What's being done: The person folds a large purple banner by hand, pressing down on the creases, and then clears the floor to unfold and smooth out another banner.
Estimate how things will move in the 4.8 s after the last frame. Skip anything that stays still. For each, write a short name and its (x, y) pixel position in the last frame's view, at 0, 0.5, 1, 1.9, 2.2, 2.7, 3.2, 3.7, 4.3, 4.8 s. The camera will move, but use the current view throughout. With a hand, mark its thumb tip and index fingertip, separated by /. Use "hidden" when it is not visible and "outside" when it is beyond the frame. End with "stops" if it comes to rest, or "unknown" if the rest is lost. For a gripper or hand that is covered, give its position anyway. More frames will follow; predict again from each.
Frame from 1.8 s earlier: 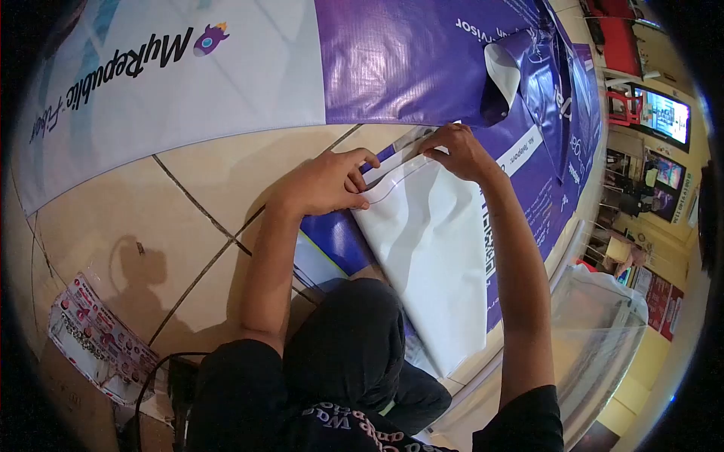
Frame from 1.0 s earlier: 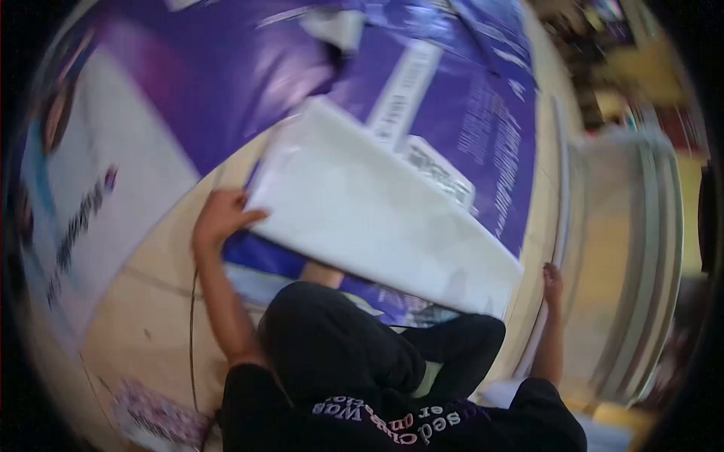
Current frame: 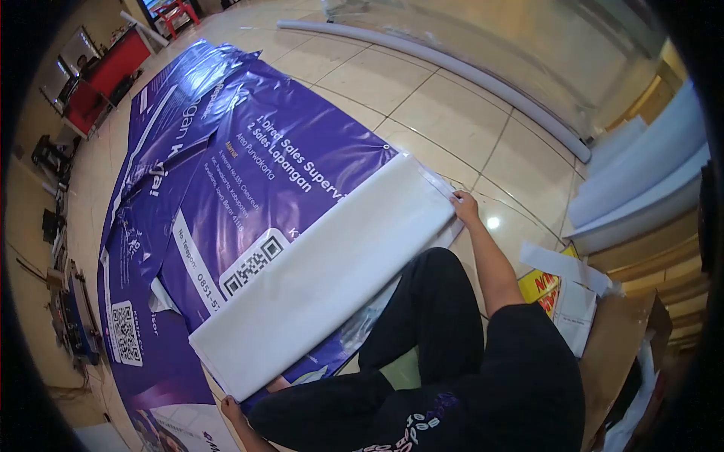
purple banner with white back: (330, 262) (347, 252) (356, 244) (351, 245) (317, 270) (297, 298) (294, 298) (314, 286) (293, 311) (261, 331)
left hand: (226, 395)/(230, 397) (231, 398)/(232, 401) (247, 398)/(248, 402) (245, 406)/(246, 411) (233, 400)/(227, 401) (231, 399)/(240, 405) (232, 395)/(235, 395) (237, 400)/(242, 399) (205, 434)/(200, 434) (176, 435)/(170, 432)
right hand: (451, 198)/(454, 194) (450, 206)/(458, 196) (452, 223)/(450, 219) (442, 195)/(445, 185) (447, 201)/(452, 197) (453, 192)/(459, 192) (443, 201)/(445, 200) (447, 197)/(448, 197) (477, 176)/(475, 171) (474, 102)/(470, 113)

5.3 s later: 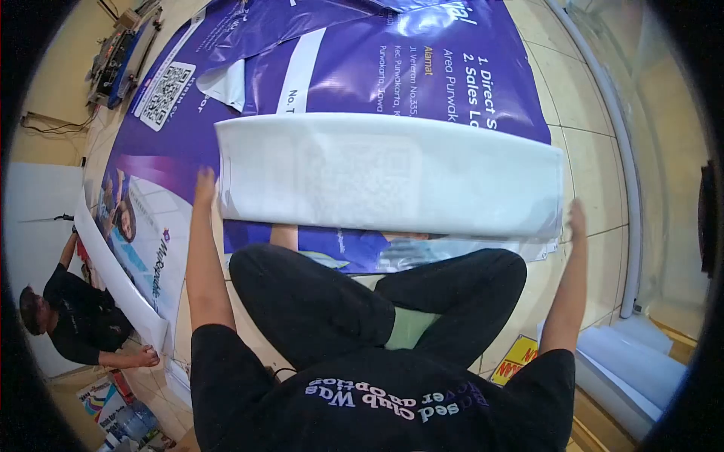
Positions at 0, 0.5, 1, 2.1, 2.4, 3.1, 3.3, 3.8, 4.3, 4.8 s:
purple banner with white back: (387, 173) (387, 174) (383, 187) (408, 187) (421, 189) (402, 182) (393, 180) (390, 186) (401, 199) (411, 289)
left hand: (208, 168)/(207, 167) (227, 208)/(227, 204) (218, 209)/(217, 210) (234, 137)/(227, 140) (236, 132)/(230, 139) (235, 132)/(230, 134) (232, 141)/(221, 139) (226, 225)/(223, 228) (177, 224)/(172, 230) (159, 284)/(153, 288)
right hand: (571, 205)/(571, 199) (557, 224)/(553, 224) (555, 242)/(549, 247) (553, 248)/(551, 244) (551, 247)/(549, 248) (549, 245)/(549, 250) (554, 239)/(552, 243) (555, 239)/(552, 247) (606, 235)/(601, 243) (612, 295)/(617, 291)

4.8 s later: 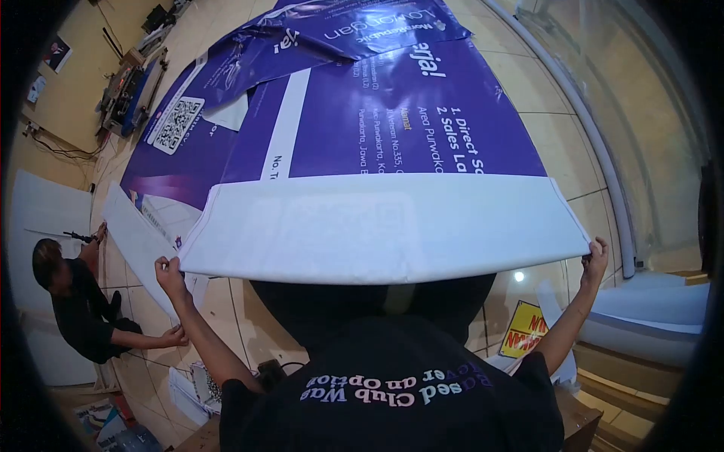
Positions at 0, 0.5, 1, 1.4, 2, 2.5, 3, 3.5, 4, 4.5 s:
purple banner with white back: (385, 226) (379, 117) (371, 108) (374, 113) (384, 118) (376, 125) (373, 122) (361, 136) (362, 120) (360, 118)
left hand: (175, 257)/(169, 260) (210, 127)/(207, 129) (243, 149)/(243, 149) (248, 165)/(245, 164) (243, 158)/(244, 163) (246, 167)/(243, 174) (219, 169)/(212, 172) (198, 168)/(191, 170) (246, 142)/(243, 143) (243, 152)/(240, 154)
right hand: (592, 242)/(596, 238) (554, 109)/(554, 106) (511, 137)/(513, 137) (517, 141)/(518, 143) (513, 147)/(514, 150) (517, 150)/(519, 153) (538, 149)/(542, 146) (559, 140)/(560, 135) (513, 141)/(518, 140) (518, 146)/(516, 149)

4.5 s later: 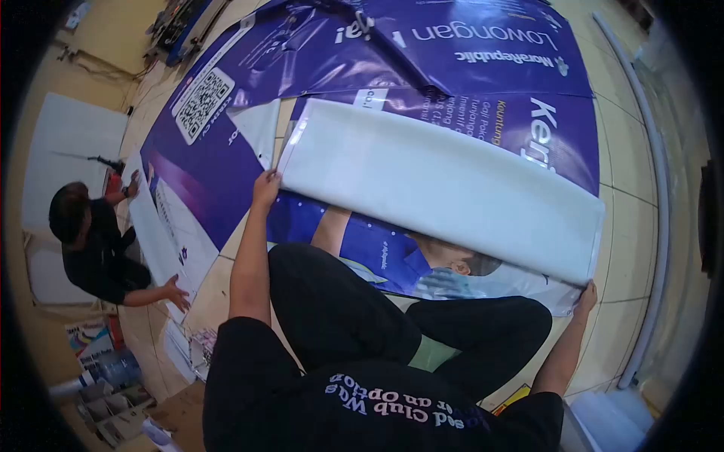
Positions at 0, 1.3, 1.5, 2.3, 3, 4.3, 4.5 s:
purple banner with white back: (441, 184) (446, 300) (438, 327) (445, 203) (460, 211) (454, 195) (445, 188)
left hand: (276, 176)/(274, 173) (198, 217)/(189, 211) (190, 214)/(184, 206) (266, 202)/(266, 194) (273, 204)/(270, 207) (268, 171)/(264, 169) (262, 180)/(262, 180)
right hand: (590, 280)/(586, 279) (626, 343)/(631, 339) (631, 345)/(635, 339) (588, 295)/(586, 295) (588, 298)/(586, 296) (593, 275)/(593, 274) (590, 280)/(589, 279)

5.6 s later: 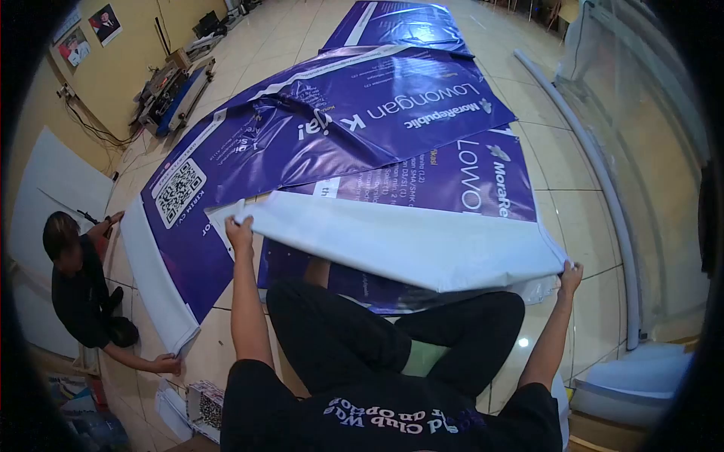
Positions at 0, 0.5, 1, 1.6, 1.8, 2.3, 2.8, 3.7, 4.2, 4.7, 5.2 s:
purple banner with white back: (405, 241) (401, 296) (398, 247) (408, 244) (418, 246) (401, 244) (397, 247) (391, 215) (427, 241) (467, 173) (431, 195)
left hand: (250, 218)/(238, 215) (227, 248)/(216, 239) (267, 235)/(267, 236) (278, 256)/(275, 252) (274, 258)/(268, 257) (259, 222)/(248, 221) (268, 203)/(261, 201) (275, 185)/(272, 190) (300, 174)/(298, 181) (314, 130)/(313, 134) (326, 181)/(325, 180)
right hand: (567, 260)/(572, 261) (580, 301)/(584, 294) (527, 276)/(529, 275) (519, 279)/(521, 277) (521, 278)/(526, 278) (549, 260)/(557, 257) (562, 264)/(565, 260) (559, 239)/(560, 243) (596, 271)/(599, 271) (597, 246)/(594, 247) (548, 257)/(548, 258)

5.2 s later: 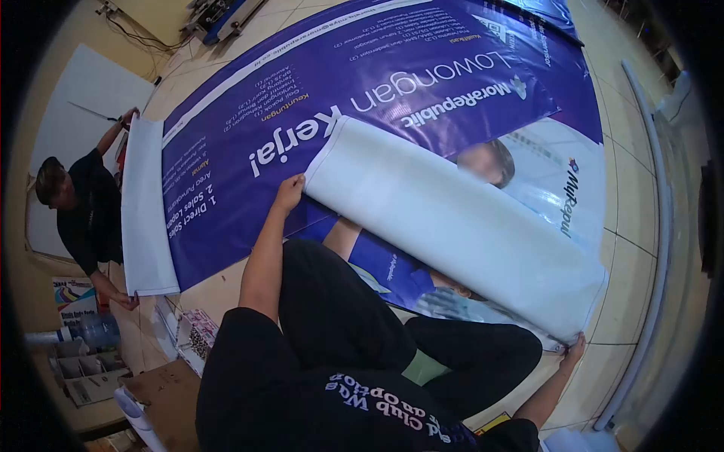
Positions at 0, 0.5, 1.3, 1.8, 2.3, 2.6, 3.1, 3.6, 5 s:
purple banner with white back: (452, 224) (465, 231) (539, 280) (574, 275) (608, 235) (594, 204) (532, 183) (520, 171) (534, 165)
left hand: (303, 177)/(305, 175) (314, 184)/(310, 183) (386, 210)/(381, 215) (534, 200)/(531, 199) (589, 235)/(582, 234) (553, 216)/(548, 214) (459, 213)/(456, 207) (461, 217)/(448, 188) (455, 265)/(448, 240)
right hand: (582, 333)/(580, 331) (579, 342)/(573, 345) (580, 355)/(580, 347) (564, 398)/(564, 395) (583, 324)/(581, 319) (530, 256)/(526, 248) (504, 266)/(516, 266) (511, 270)/(530, 258) (519, 297)/(527, 294)

